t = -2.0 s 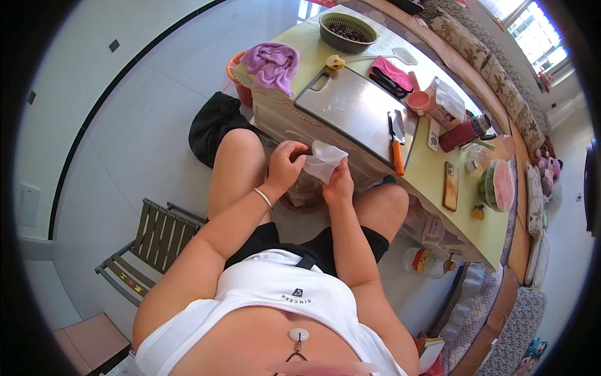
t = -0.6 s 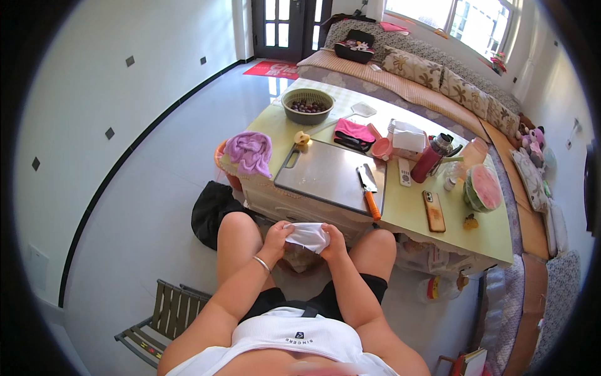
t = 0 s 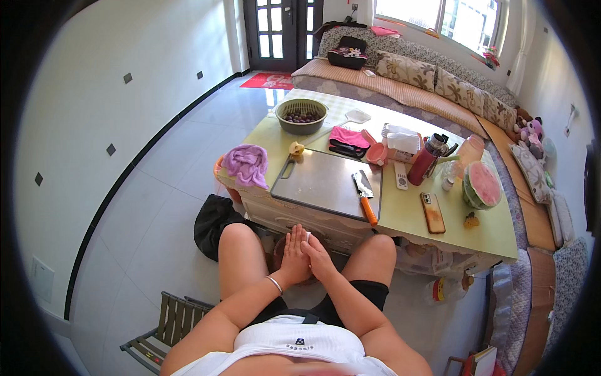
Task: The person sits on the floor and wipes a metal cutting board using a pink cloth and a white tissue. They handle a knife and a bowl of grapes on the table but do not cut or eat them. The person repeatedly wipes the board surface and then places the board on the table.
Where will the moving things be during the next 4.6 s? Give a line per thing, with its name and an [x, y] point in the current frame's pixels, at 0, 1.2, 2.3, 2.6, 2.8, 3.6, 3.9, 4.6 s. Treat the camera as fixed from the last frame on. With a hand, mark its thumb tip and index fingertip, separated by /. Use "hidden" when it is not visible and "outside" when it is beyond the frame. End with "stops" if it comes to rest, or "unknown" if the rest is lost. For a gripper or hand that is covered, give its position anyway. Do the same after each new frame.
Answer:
white tissue: [308, 236] [314, 248] [326, 235] [330, 232] [286, 244] [288, 251] [292, 248] hidden
left hand: [311, 256]/[304, 229] [335, 269]/[325, 239] [318, 266]/[327, 239] [312, 264]/[317, 236] [306, 278]/[314, 265] [308, 278]/[312, 269] [310, 278]/[313, 270] [297, 280]/[299, 275]
right hand: [304, 241]/[301, 229] [329, 229]/[321, 240] [327, 231]/[319, 238] [342, 226]/[335, 226] [294, 254]/[289, 244] [291, 251]/[289, 244] [295, 247]/[294, 246] [282, 281]/[273, 258]

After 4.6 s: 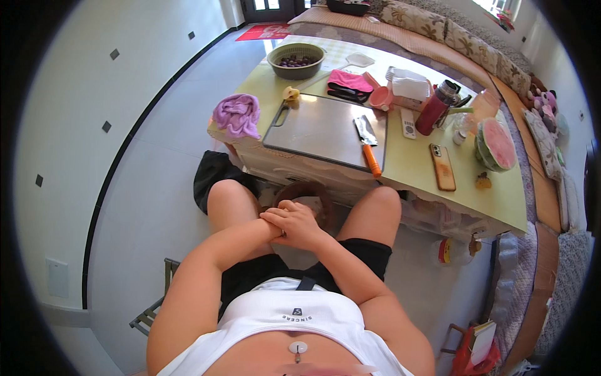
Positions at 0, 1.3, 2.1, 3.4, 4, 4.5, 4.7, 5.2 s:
white tissue: hidden [309, 207] [308, 201] hidden [296, 198] hidden hidden hidden
left hand: [297, 237]/[299, 231] [305, 201]/[305, 204] [286, 188]/[298, 181] [298, 197]/[294, 201] [304, 201]/[309, 208] [293, 198]/[302, 209] [283, 193]/[306, 197] [286, 205]/[314, 211]
right hand: [276, 240]/[265, 216] [308, 191]/[307, 186] [314, 189]/[304, 186] [303, 228]/[294, 213] [297, 200]/[289, 208] [292, 205]/[293, 205] [286, 208]/[287, 196] [302, 193]/[301, 201]

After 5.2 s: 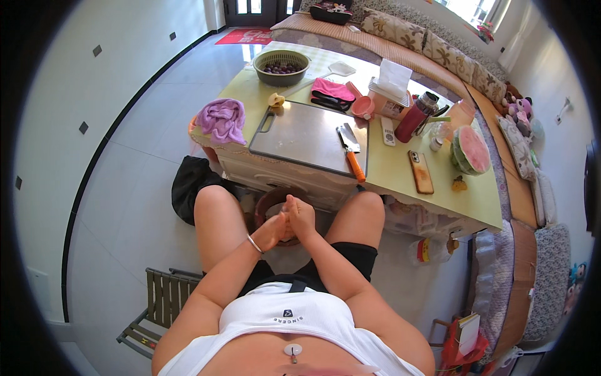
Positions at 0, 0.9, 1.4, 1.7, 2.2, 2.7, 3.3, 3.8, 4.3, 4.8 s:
white tissue: hidden [282, 216] [345, 192] [394, 169] hidden hidden hidden hidden hidden [330, 139]
orange-handled knife: [350, 150] [350, 150] [350, 150] [350, 150] [350, 150] [350, 150] [350, 150] [349, 150] [306, 166] [294, 148]
left hand: [273, 210]/[300, 215] [309, 231]/[297, 196] [307, 239]/[300, 204] [304, 230]/[296, 199] [305, 236]/[299, 212] [304, 245]/[301, 227] [302, 254]/[297, 242] [303, 251]/[297, 241] [294, 170]/[306, 179] [284, 161]/[290, 165]
right hand: [287, 198]/[285, 206] [298, 192]/[288, 203] [370, 178]/[361, 182] [374, 171]/[378, 164] [370, 159]/[371, 144] [375, 170]/[379, 154] [374, 165]/[370, 152] [351, 174]/[359, 157] [300, 200]/[306, 178] [334, 136]/[328, 122]

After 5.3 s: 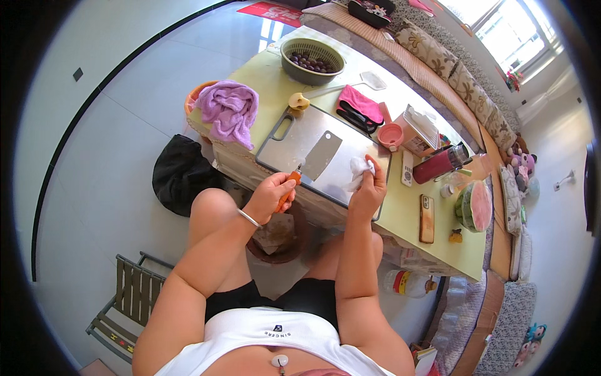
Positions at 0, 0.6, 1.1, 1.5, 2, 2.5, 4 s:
white tissue: [359, 172] [393, 168] [400, 190] stops
orange-handled knife: [310, 166] [304, 160] [306, 158] [304, 157] [303, 148] [299, 172] [301, 151]
pink cloth with black trim: [361, 109] [361, 109] [361, 109] [359, 105] [374, 115] [313, 134] [375, 159]
left hand: [293, 179]/[299, 183] [289, 177]/[296, 180] [290, 175]/[296, 177] [288, 175]/[296, 177] [288, 166]/[294, 168] [298, 175]/[302, 178] [285, 177]/[287, 159]
right hand: [367, 168]/[371, 155] [399, 180]/[407, 160] [341, 123]/[354, 109] [351, 113]/[355, 108] [393, 107]/[389, 98] [311, 161]/[315, 135] [378, 160]/[385, 147]

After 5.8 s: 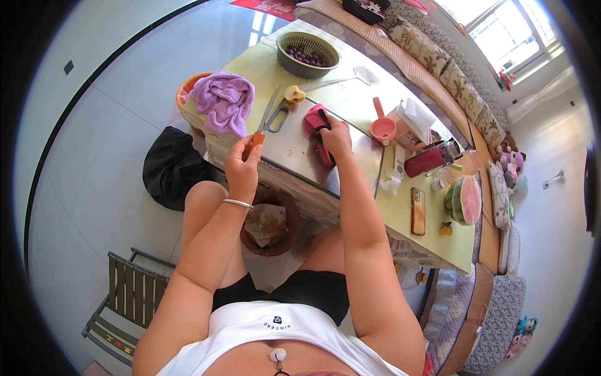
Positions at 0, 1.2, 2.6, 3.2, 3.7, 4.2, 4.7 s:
orange-handled knife: [265, 122] [253, 122] [258, 124] [254, 132] [247, 129] stops
pink cloth with black trim: [319, 132] [359, 177] [348, 148] [269, 141] [286, 172] [366, 205] [294, 183]
left hand: [258, 146]/[257, 136] [249, 145]/[247, 136] [251, 147]/[250, 139] [251, 144]/[249, 137] [245, 145]/[245, 138] stops
right hand: [323, 130]/[326, 115] [364, 177]/[364, 165] [351, 141]/[356, 134] [278, 156]/[269, 136] [296, 195]/[284, 176] [363, 206]/[367, 192] [305, 185]/[308, 167]

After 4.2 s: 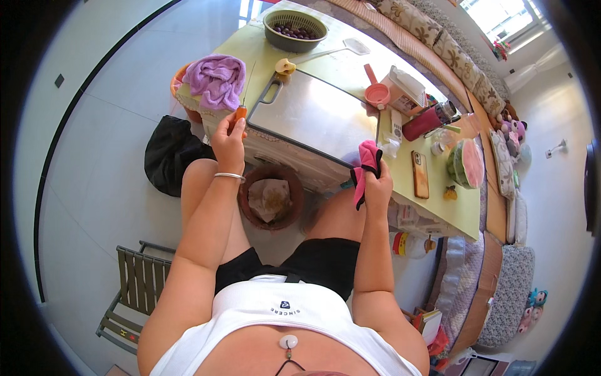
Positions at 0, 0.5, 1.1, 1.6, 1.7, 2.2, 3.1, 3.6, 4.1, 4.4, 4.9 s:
orange-handled knife: [243, 102] [245, 100] [252, 105] [257, 102] [257, 101] [253, 103] [246, 103] [240, 103] [281, 116] [301, 124] [309, 132]
pink cloth with black trim: [367, 168] [293, 150] [354, 118] [309, 92] [298, 96] [272, 136] [279, 123] [260, 129] [331, 158] [388, 167] [391, 138]
left hand: [242, 119]/[241, 112] [242, 119]/[241, 113] [247, 125]/[247, 117] [251, 123]/[250, 115] [250, 122]/[249, 115] [248, 121]/[247, 115] [243, 121]/[242, 114] [236, 119]/[236, 112] [270, 139]/[267, 126] [287, 145]/[286, 132] [294, 154]/[298, 135]
right hand: [364, 169]/[367, 156] [303, 151]/[305, 134] [351, 116]/[363, 109] [307, 104]/[316, 87] [299, 112]/[304, 92] [286, 162]/[275, 136] [281, 141]/[280, 114] [268, 148]/[256, 136] [343, 180]/[330, 162] [391, 171]/[390, 157] [407, 135]/[398, 122]

